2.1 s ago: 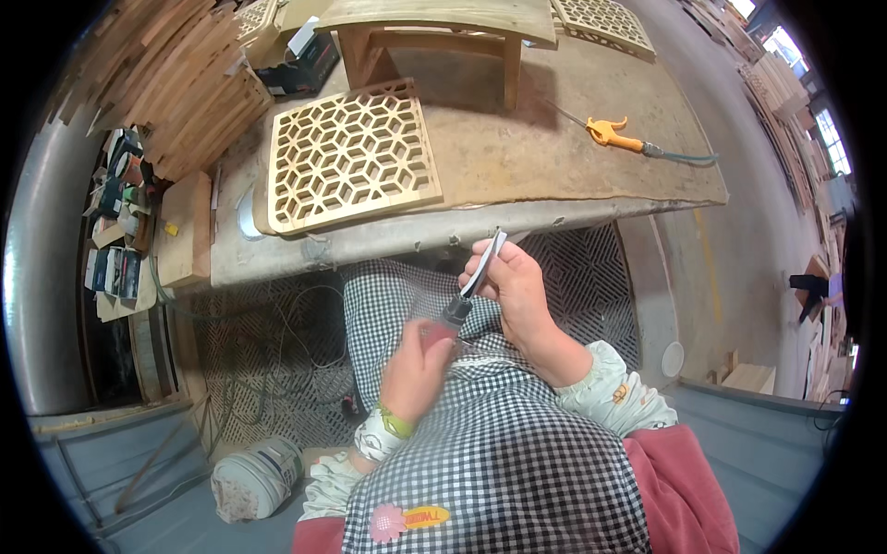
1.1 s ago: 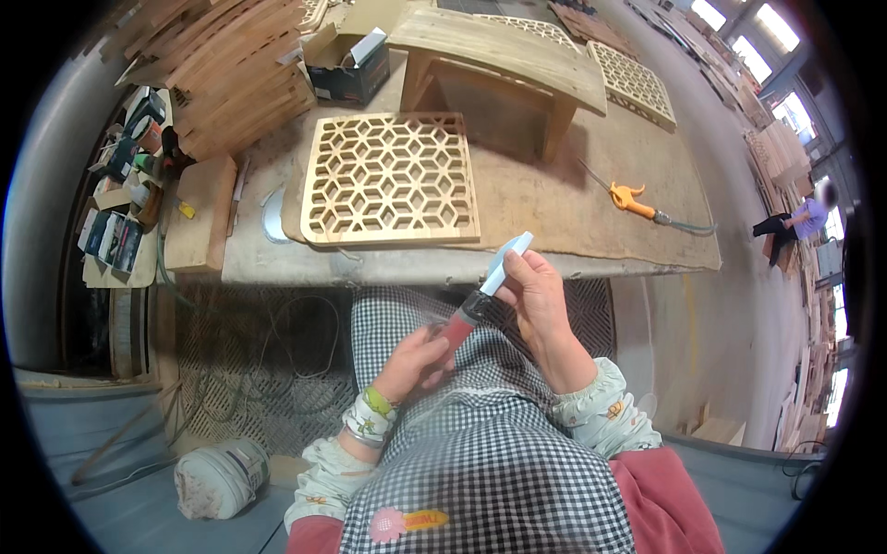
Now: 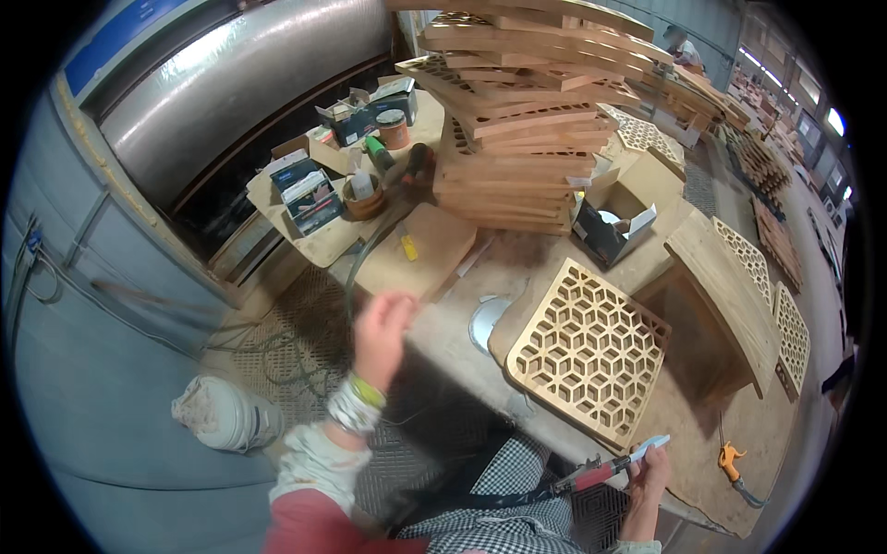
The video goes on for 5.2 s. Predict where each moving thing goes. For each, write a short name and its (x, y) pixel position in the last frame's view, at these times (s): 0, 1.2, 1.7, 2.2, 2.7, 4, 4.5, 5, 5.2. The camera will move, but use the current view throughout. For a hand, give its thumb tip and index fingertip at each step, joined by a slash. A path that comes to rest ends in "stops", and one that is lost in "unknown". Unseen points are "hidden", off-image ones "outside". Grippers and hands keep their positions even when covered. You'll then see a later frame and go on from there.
red-handled pneumatic sanding tool: (607, 470) (591, 475) (590, 461) (603, 469) (613, 478) (611, 480) (623, 493) (608, 495) (611, 497)
small white glue bottle: (360, 184) hidden (428, 272) (601, 480) (672, 483) (664, 462) (375, 196) hidden hidden
left hand: (405, 302)/(412, 297) (351, 171)/(344, 168) (406, 256)/(406, 244) (565, 431)/(572, 414) (647, 455)/(643, 450) (648, 442)/(643, 428) (367, 200)/(363, 194) (339, 176)/(334, 171) (390, 211)/(385, 194)
right hand: (651, 446)/(650, 442) (636, 454)/(633, 450) (639, 441)/(637, 434) (650, 452)/(649, 446) (657, 458)/(655, 452) (657, 466)/(658, 460) (665, 478)/(665, 476) (654, 481)/(652, 479) (656, 486)/(654, 482)

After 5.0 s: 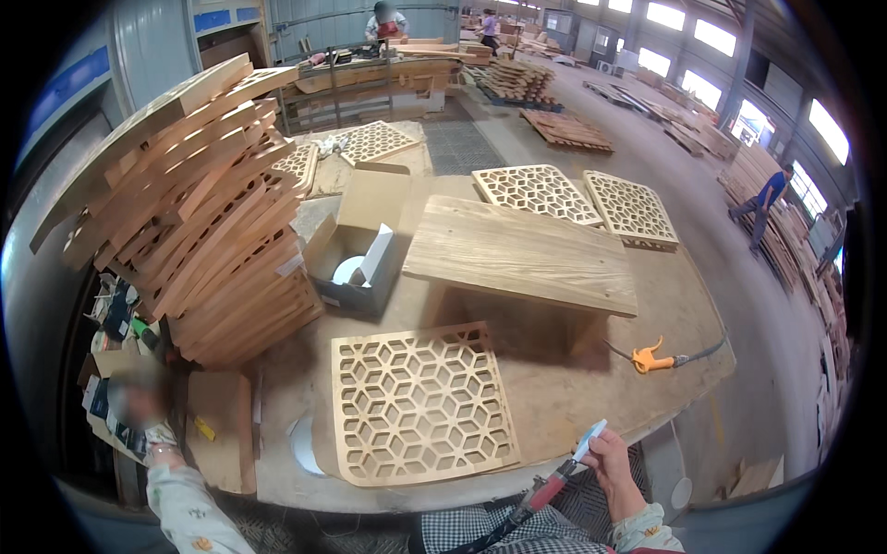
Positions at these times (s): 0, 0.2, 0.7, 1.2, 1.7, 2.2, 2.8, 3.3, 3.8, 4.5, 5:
red-handled pneumatic sanding tool: (559, 479) (562, 479) (547, 500) outside outside outside outside (578, 543) (567, 519) (489, 535) outside
left hand: (140, 372)/(135, 369) (178, 401)/(166, 386) (554, 519)/(515, 489) outside/(571, 545) outside/(560, 550) outside outside (575, 548)/(579, 539) (566, 523)/(565, 523) (494, 541)/(507, 528) outside
right hand: (591, 438)/(588, 437) (598, 440)/(593, 437) (589, 454)/(587, 451) (640, 533)/(635, 513) (632, 548)/(629, 526) (626, 536)/(590, 545) (641, 495)/(609, 523) (647, 452)/(625, 484) (608, 451)/(589, 482) (489, 454)/(468, 456) (474, 340)/(474, 326)

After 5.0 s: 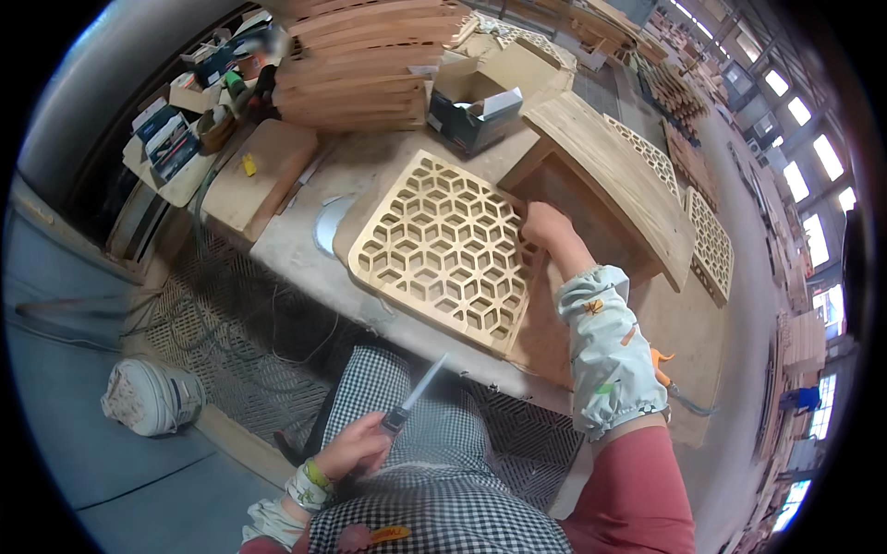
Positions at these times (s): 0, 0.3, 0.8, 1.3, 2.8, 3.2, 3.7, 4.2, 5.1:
red-handled pneumatic sanding tool: (391, 425) (371, 424) (363, 444) (350, 450) (354, 434) (352, 413) (359, 418) (343, 456) (356, 439)
wooden lattice panel: (450, 249) (445, 244) (408, 335) (394, 351) (382, 376) (384, 372) (392, 361) (386, 367) (395, 363)
left hand: (386, 436)/(398, 431) (364, 437)/(373, 424) (363, 459)/(360, 443) (355, 469)/(332, 434) (363, 455)/(323, 424) (362, 431)/(323, 403) (368, 438)/(333, 418) (352, 478)/(311, 440) (365, 460)/(329, 437)
right hand: (525, 228)/(530, 219) (544, 227)/(562, 202) (540, 371)/(567, 370) (530, 392)/(560, 399) (489, 413)/(519, 431) (491, 407)/(523, 427) (501, 392)/(539, 410) (489, 401)/(530, 414) (499, 392)/(540, 405)

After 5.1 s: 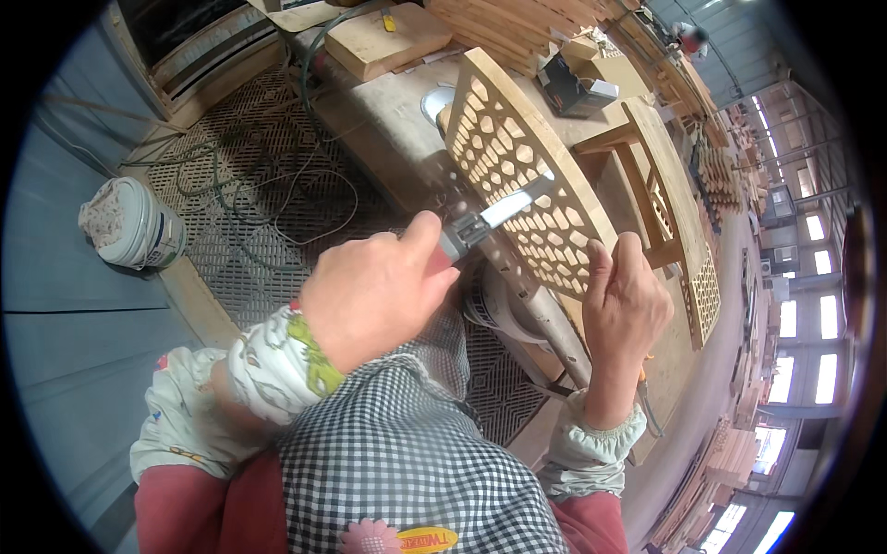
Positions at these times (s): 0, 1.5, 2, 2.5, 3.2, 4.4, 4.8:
red-handled pneumatic sanding tool: (448, 247) (396, 222) (441, 192) (432, 192) (425, 185) (407, 141) (424, 145)
wooden lattice panel: (525, 184) (521, 181) (512, 181) (513, 178) (506, 181) (515, 180) (517, 182)
left hand: (444, 274)/(417, 236) (390, 250)/(374, 215) (439, 218)/(411, 188) (431, 219)/(404, 192) (424, 213)/(390, 185) (398, 170)/(374, 141) (418, 173)/(392, 142)
right hand: (594, 241)/(616, 269) (602, 217)/(620, 232) (568, 198)/(594, 231) (575, 194)/(600, 226) (561, 207)/(586, 237) (575, 208)/(603, 240) (581, 206)/(606, 240)

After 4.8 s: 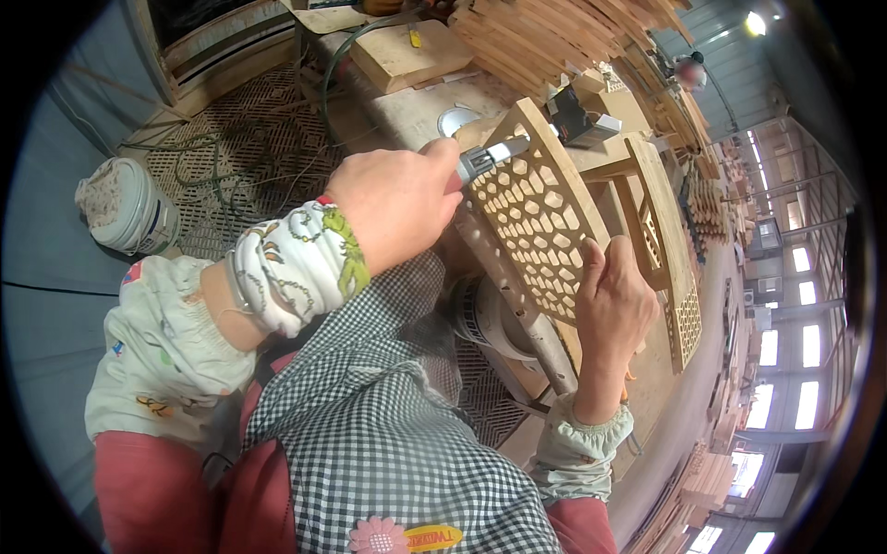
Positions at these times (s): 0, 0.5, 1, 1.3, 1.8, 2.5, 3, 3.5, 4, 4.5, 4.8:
red-handled pneumatic sanding tool: (459, 172) (450, 188) (450, 227) (467, 230) (464, 248) (456, 227) (434, 215) (447, 213) (450, 211) (441, 222) (454, 217)
wooden lattice panel: (535, 213) (539, 213) (537, 216) (538, 218) (545, 220) (545, 218) (547, 223) (548, 223) stops
left hand: (451, 198)/(429, 166) (442, 215)/(418, 181) (448, 245)/(430, 235) (466, 233)/(451, 262) (460, 255)/(450, 279) (456, 233)/(438, 245) (433, 222)/(416, 241) (442, 213)/(436, 240) (450, 214)/(435, 241) (440, 229)/(422, 239) (456, 223)/(436, 243)
right hand: (590, 240)/(609, 271) (596, 241)/(614, 269) (590, 251)/(607, 281) (593, 255)/(609, 282) (604, 253)/(619, 284) (601, 256)/(618, 290) (608, 259)/(622, 288) stops

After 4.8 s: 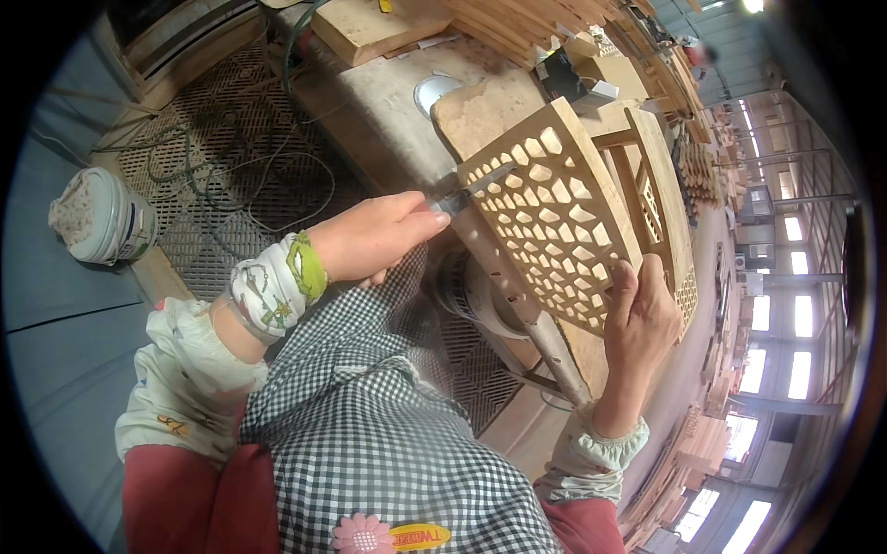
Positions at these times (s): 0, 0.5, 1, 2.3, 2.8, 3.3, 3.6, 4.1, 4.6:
left hand: (440, 217)/(418, 239) (434, 211)/(408, 218) (439, 209)/(412, 233) (441, 225)/(419, 244) (425, 213)/(400, 217) (420, 201)/(421, 249) (432, 212)/(429, 242) (427, 218)/(400, 209) (425, 210)/(403, 233)

